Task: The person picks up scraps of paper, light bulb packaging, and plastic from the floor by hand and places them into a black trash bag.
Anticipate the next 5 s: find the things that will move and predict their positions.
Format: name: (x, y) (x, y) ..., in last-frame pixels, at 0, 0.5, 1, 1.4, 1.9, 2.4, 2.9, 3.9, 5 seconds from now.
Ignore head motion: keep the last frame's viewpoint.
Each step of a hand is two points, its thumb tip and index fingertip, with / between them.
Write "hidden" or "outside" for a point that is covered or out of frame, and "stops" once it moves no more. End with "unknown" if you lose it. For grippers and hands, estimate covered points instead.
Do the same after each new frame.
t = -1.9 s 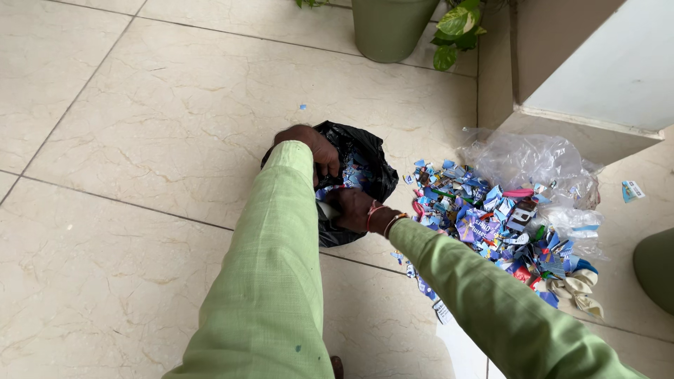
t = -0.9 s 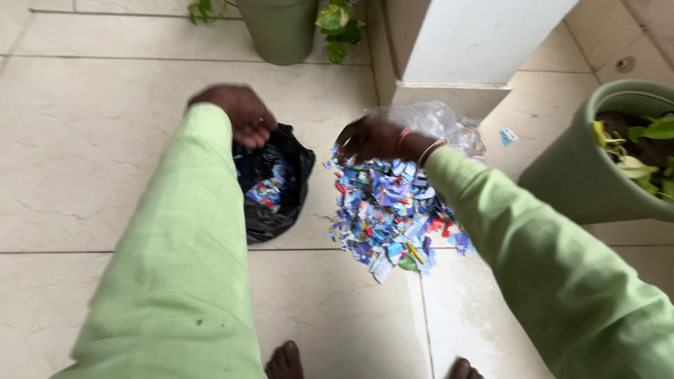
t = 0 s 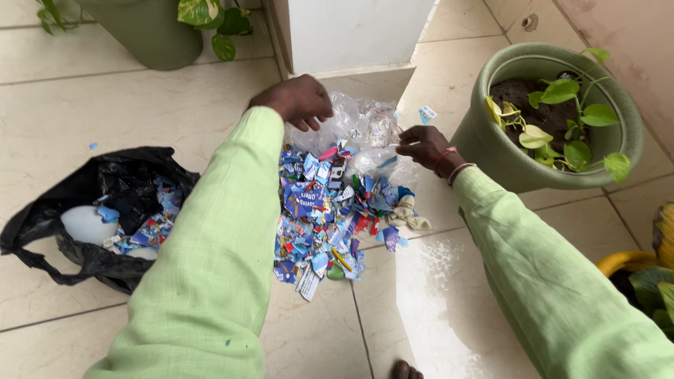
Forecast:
black trash bag: (111, 216) (111, 216) (111, 216) (111, 216) (111, 216) (111, 216) (111, 216) (96, 228) (72, 218)
crumpled whitish plastic wrapper: (377, 163) (370, 178) (371, 175) (327, 124) (219, 112) (28, 140) (75, 170) (138, 190) hidden
left hand: (329, 112)/(326, 112) (283, 126)/(276, 127) (300, 120)/(291, 118) (339, 117)/(320, 111) (261, 93)/(265, 93) (136, 97)/(157, 101) (122, 108)/(136, 130) (172, 152)/(185, 147) (191, 192)/(181, 178)
right hand: (397, 150)/(401, 139) (370, 176)/(384, 166) (390, 172)/(387, 166) (370, 118)/(371, 119) (290, 85)/(289, 84) (161, 121)/(163, 101) (152, 161)/(154, 135) (200, 214)/(189, 185) (206, 155)/(209, 153)

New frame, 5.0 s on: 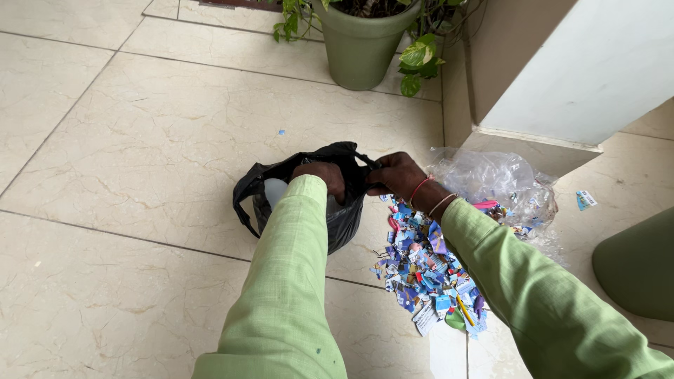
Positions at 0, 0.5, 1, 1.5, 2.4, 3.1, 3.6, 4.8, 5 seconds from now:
clear plastic bag: (484, 177) (484, 177) (484, 177) (478, 170) (521, 160) (525, 165) (529, 143) (509, 158) (515, 152)
left hand: (341, 204)/(332, 189) (327, 150)/(327, 153) (429, 130)/(421, 129) (452, 177)/(438, 142) (463, 138)/(469, 127) (498, 166)/(471, 143) (475, 147)/(474, 152) (482, 141)/(478, 133) (470, 146)/(473, 133)
right hand: (367, 178)/(367, 178) (395, 161)/(397, 168) (499, 169)/(498, 170) (465, 172)/(471, 165) (481, 162)/(498, 122) (500, 151)/(506, 148) (502, 147)/(498, 150) (486, 144)/(498, 142) (491, 146)/(489, 136)

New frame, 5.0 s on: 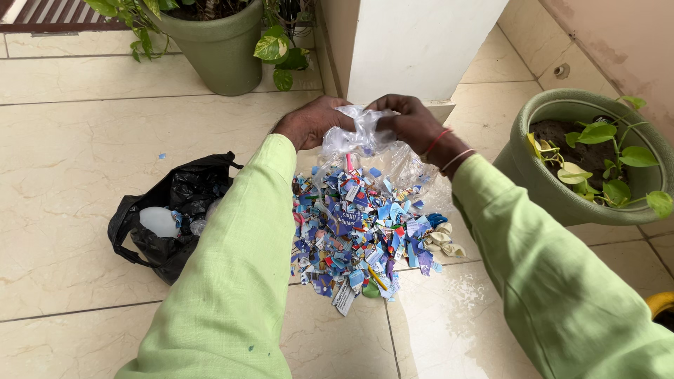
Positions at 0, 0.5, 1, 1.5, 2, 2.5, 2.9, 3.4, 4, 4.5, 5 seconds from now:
clear plastic bag: (358, 131) (363, 123) (357, 121) (363, 127) (366, 128) (358, 121) (366, 120) (368, 130) (359, 125) (356, 128) (309, 118)
left hand: (355, 129)/(360, 115) (360, 121)/(359, 110) (348, 103)/(352, 109) (369, 109)/(359, 118) (367, 137)/(365, 121) (349, 123)/(345, 111) (360, 120)/(353, 121) (372, 126)/(366, 120) (357, 123)/(352, 115) (355, 116)/(357, 123) (304, 122)/(304, 107)
right hand: (373, 124)/(370, 116) (371, 128)/(379, 106) (374, 129)/(367, 106) (370, 131)/(371, 115) (377, 130)/(375, 120) (364, 129)/(365, 110) (366, 123)/(367, 106) (373, 123)/(373, 119) (361, 124)/(360, 110) (364, 124)/(364, 120) (319, 121)/(317, 110)

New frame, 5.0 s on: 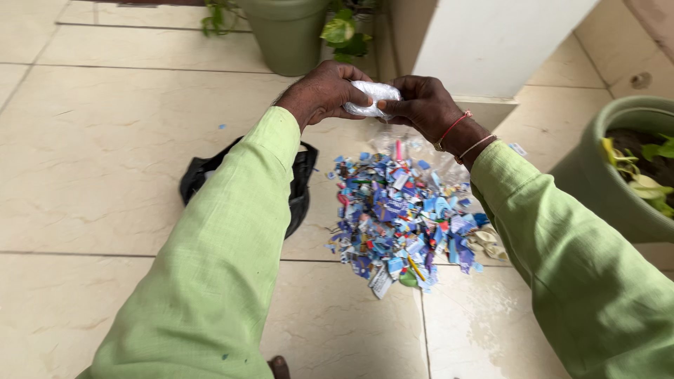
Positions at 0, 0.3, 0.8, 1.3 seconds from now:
black trash bag: (247, 184) (247, 184) (247, 184) (301, 203)
clear plastic bag: (372, 99) (319, 90) (305, 145) (332, 170)
left hand: (368, 102)/(368, 88) (313, 98)/(313, 83) (301, 157)/(303, 143) (315, 166)/(313, 170)
right hand: (382, 103)/(380, 92) (330, 94)/(329, 86) (314, 145)/(317, 131) (337, 167)/(332, 151)

